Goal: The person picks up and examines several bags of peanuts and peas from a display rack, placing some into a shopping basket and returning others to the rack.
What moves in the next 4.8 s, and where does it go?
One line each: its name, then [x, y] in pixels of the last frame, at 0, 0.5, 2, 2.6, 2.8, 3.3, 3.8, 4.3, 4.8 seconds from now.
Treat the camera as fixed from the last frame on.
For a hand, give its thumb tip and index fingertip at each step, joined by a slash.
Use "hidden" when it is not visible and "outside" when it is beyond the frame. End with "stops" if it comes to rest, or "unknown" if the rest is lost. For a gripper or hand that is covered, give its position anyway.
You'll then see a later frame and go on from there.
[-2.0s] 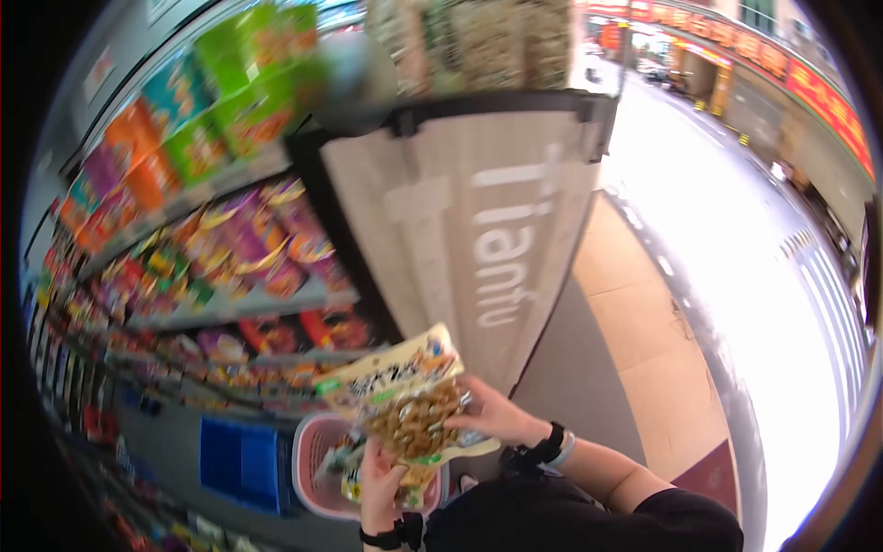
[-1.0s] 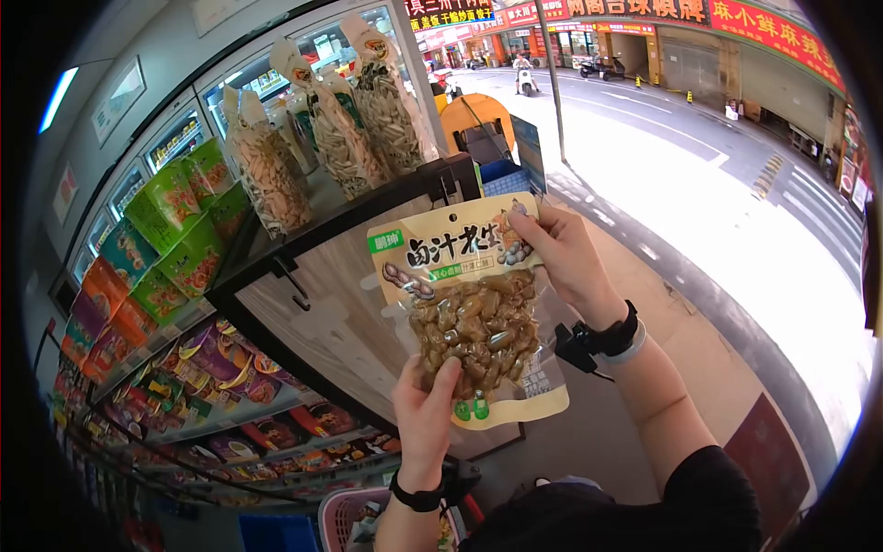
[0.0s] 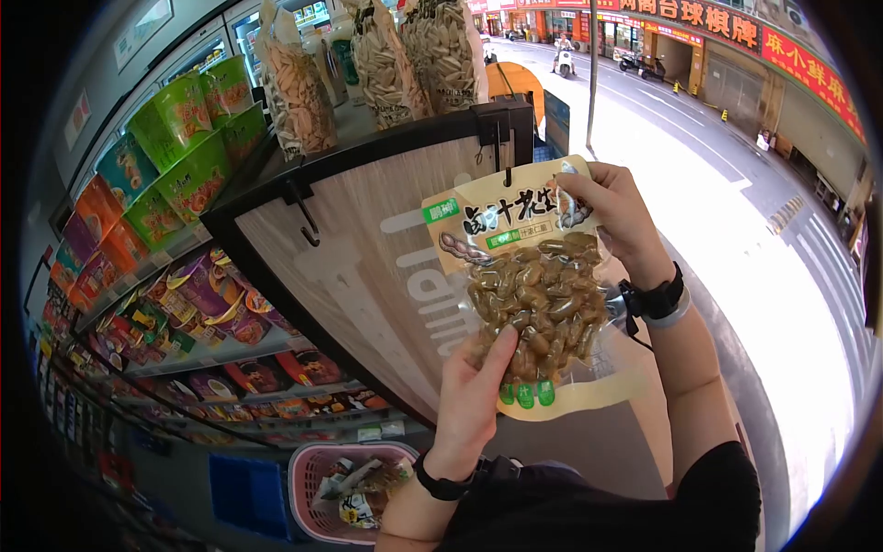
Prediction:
bag of braised peanuts: [531, 290] [497, 253] [506, 252] [506, 252] [506, 252] [505, 264] [541, 295] [555, 302] [578, 292]
bag of braised peanuts: hidden hidden [376, 490] [318, 494] [348, 476] [423, 437] [471, 407] [514, 348] [514, 320]
left hand: [510, 335]/[520, 321] [393, 417]/[395, 405] [357, 491]/[362, 487] [313, 516]/[305, 507] [302, 489]/[303, 478] [376, 434]/[386, 430] [426, 401]/[434, 397] [474, 343]/[486, 340] [472, 321]/[480, 314]
right hand: [561, 180]/[552, 187] [556, 212]/[544, 202] [515, 431]/[515, 425] [464, 418]/[461, 412] [493, 381]/[492, 369] [543, 326]/[529, 319] [587, 345]/[566, 335] [608, 352]/[586, 343] [649, 343]/[628, 342]

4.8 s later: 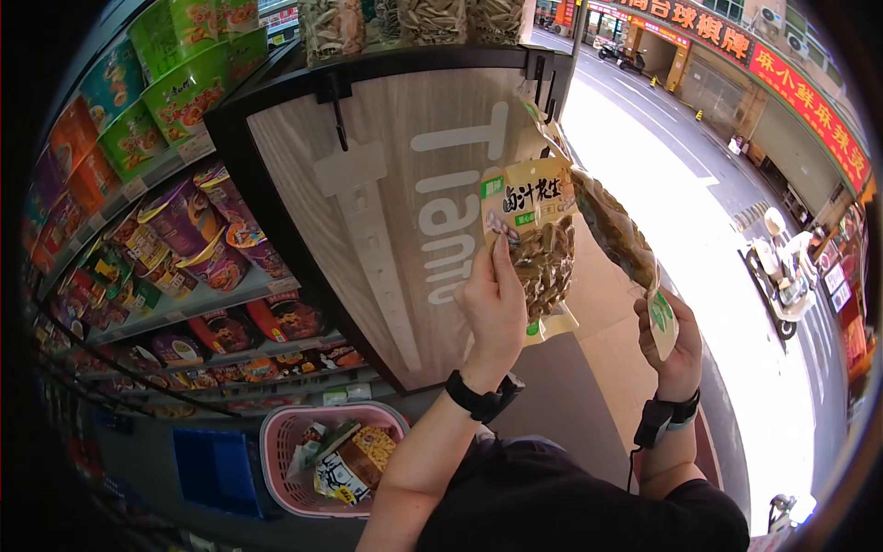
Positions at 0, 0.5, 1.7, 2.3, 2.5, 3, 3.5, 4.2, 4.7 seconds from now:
bag of braised peanuts: [607, 221] [603, 218] [522, 196] stops
bag of braised peanuts: [535, 251] [535, 249] [489, 263] stops
bag of braised peanuts: hidden hidden hidden hidden hidden [379, 469] [379, 469] [382, 462] [351, 469]
yellow and white snack bag: [355, 465] [355, 465] [355, 465] [355, 456] [358, 456] [329, 453] [344, 454] [338, 464] [338, 464]
left hand: [503, 245]/[505, 242] [504, 234]/[507, 231] [351, 429]/[357, 427] [313, 440]/[325, 445] [331, 448]/[332, 450] [326, 465]/[330, 461] [350, 477]/[339, 482] [382, 477]/[378, 472] [360, 501]/[357, 502]
right hand: [660, 279]/[642, 277] [658, 278]/[636, 264] [541, 275]/[526, 268] [535, 289]/[522, 280] [544, 311]/[534, 303] [526, 344]/[519, 341] [527, 357]/[520, 356] [526, 355]/[518, 356] [436, 393]/[432, 400]

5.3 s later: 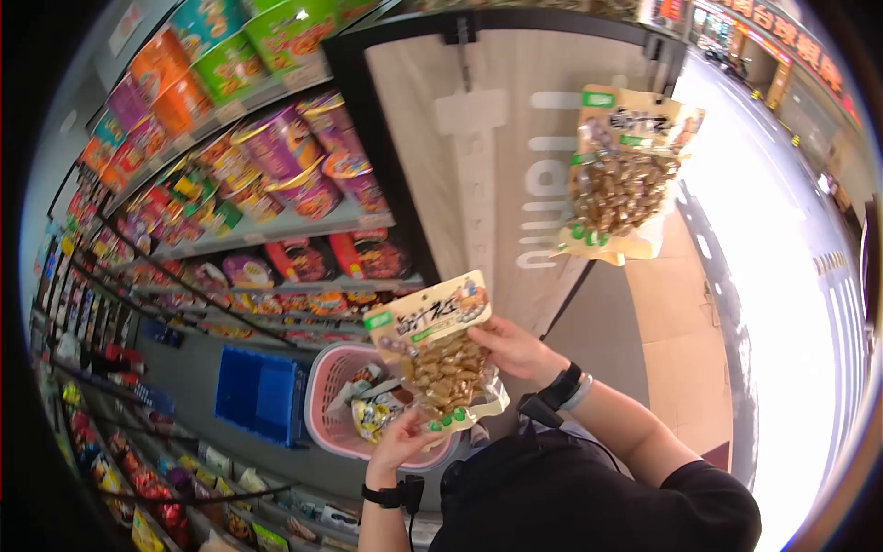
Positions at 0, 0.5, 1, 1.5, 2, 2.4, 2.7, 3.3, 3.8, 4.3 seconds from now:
bag of braised peanuts: [628, 177] [628, 177] [628, 177] [665, 197] [679, 205] [686, 202] [683, 199] stops
bag of braised peanuts: [586, 241] [593, 245] [600, 248] [641, 243] [649, 270] [658, 267] [655, 265] stops
bag of braised peanuts: [441, 359] [478, 354] [484, 350] [566, 315] [603, 264] [613, 246] stops
left hand: [434, 433]/[427, 422] [467, 379]/[463, 357] [480, 370]/[472, 348] [555, 341]/[551, 316] [599, 292]/[589, 267] [608, 280]/[598, 252] [614, 272]/[598, 247] [618, 276]/[601, 249] stops
right hand: [471, 335]/[455, 328] [610, 274]/[590, 270] [616, 280]/[603, 267] [663, 308]/[646, 298] [680, 315]/[664, 308] stops

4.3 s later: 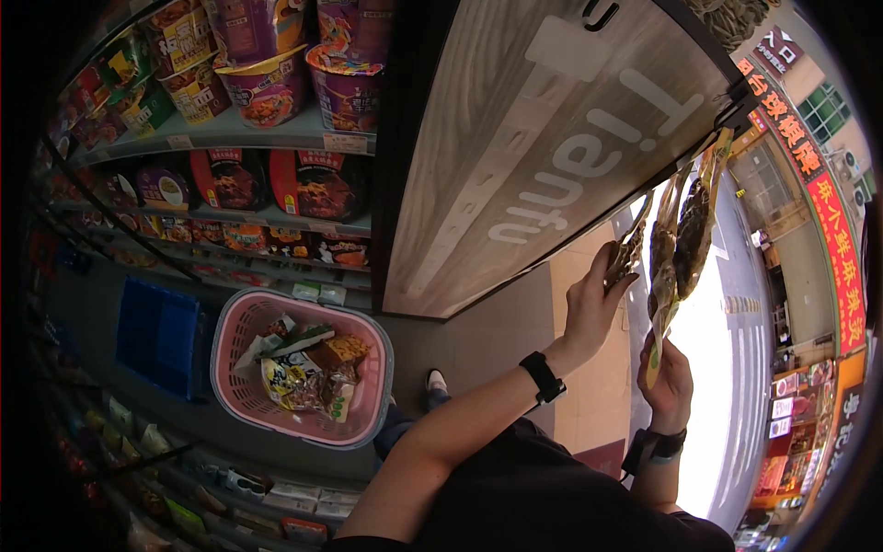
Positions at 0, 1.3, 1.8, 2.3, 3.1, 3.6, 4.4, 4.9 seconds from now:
bag of braised peanuts: [695, 225] [696, 223] [697, 223] [697, 224] [697, 225] [697, 224] [694, 218] [678, 201]
bag of braised peanuts: [664, 279] [664, 277] [665, 276] [664, 276] [664, 276] [663, 277] [654, 273] [620, 248]
bag of braised peanuts: [628, 253] [616, 262] [627, 253] [625, 253] [629, 250] [631, 247] [606, 256] [549, 260]
left hand: [630, 277]/[614, 246] [619, 287]/[602, 258] [627, 282]/[611, 249] [628, 280]/[613, 252] [637, 279]/[615, 248] [633, 278]/[614, 249] [607, 283]/[590, 255] [544, 295]/[534, 271]

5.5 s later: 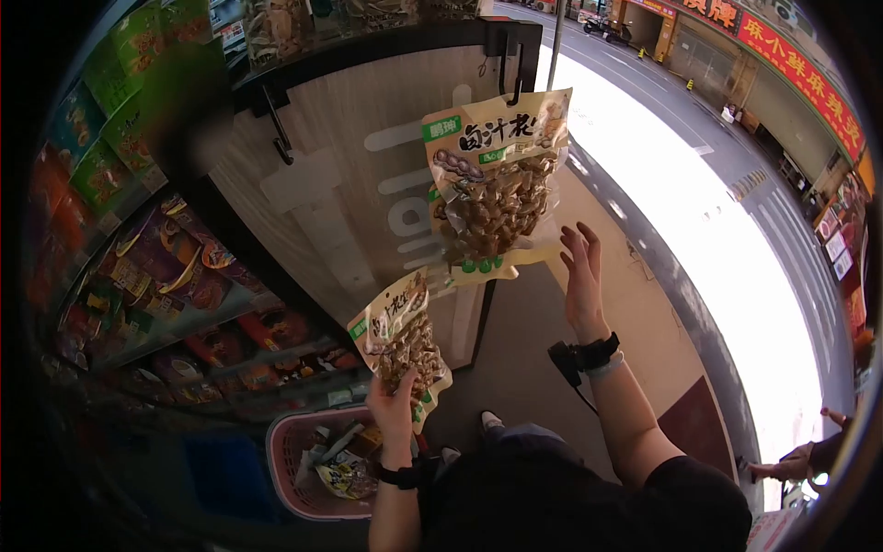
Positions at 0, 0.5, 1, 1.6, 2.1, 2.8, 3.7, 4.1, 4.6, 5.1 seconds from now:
bag of braised peanuts: [404, 351] [387, 367] [378, 380] [329, 278] [341, 279] [347, 224] stops
bag of braised peanuts: [374, 474] [374, 474] [374, 474] [374, 474] [374, 474] [374, 474] [384, 473] [392, 471] [394, 470] [350, 481]
left hand: [411, 371]/[397, 357] [387, 392]/[368, 372] [366, 407]/[349, 382] [300, 335]/[268, 285] [276, 302]/[280, 258] [283, 431]/[295, 430] [379, 475]/[375, 480] [401, 459]/[390, 481] [397, 457]/[397, 461] [349, 487]/[346, 484]
right hand: [575, 243]/[573, 229] [520, 248]/[530, 225] [523, 258]/[523, 231] [512, 280]/[516, 214] [407, 204]/[376, 138] [384, 253]/[373, 193] [487, 400]/[476, 380] [469, 419]/[458, 411] [469, 416]/[460, 409] [433, 416]/[422, 411]

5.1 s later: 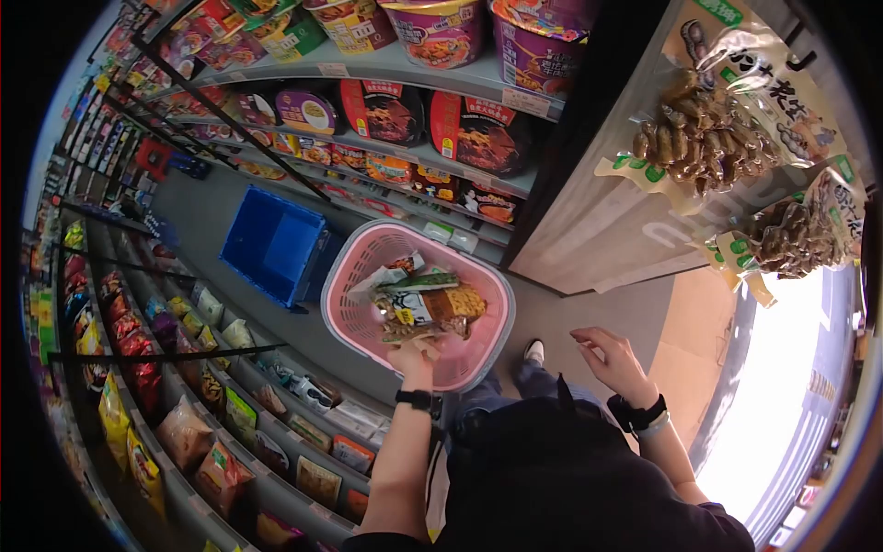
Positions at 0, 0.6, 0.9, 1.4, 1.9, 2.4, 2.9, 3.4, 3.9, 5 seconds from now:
bag of braised peanuts: [418, 333] [491, 383] [560, 297] [560, 350] [659, 150] [740, 179] [702, 164] [712, 157] stops
yellow and white snack bag: [433, 305] [433, 305] [433, 305] [433, 305] [433, 305] [433, 305] [433, 305] [433, 305] [445, 315] [457, 334]
green bag of peas: [419, 282] [419, 282] [419, 282] [419, 282] [419, 282] [419, 282] [419, 282] [419, 282] [419, 282] [427, 306]
left hand: [409, 337]/[407, 330] [456, 351]/[468, 343] [351, 216]/[422, 202] [501, 365]/[500, 324] [601, 302]/[571, 221] [713, 313]/[688, 244] [663, 284]/[675, 264] [375, 340]/[376, 339] [426, 329]/[422, 327] [403, 317]/[405, 313]
right hand: [585, 347]/[579, 335] [527, 368]/[502, 321] [618, 293]/[596, 272] [583, 363]/[583, 323] [725, 383]/[811, 265] [754, 325]/[826, 214] [725, 285]/[781, 209] [607, 346]/[614, 305] [579, 371]/[578, 342] [557, 365]/[555, 343]

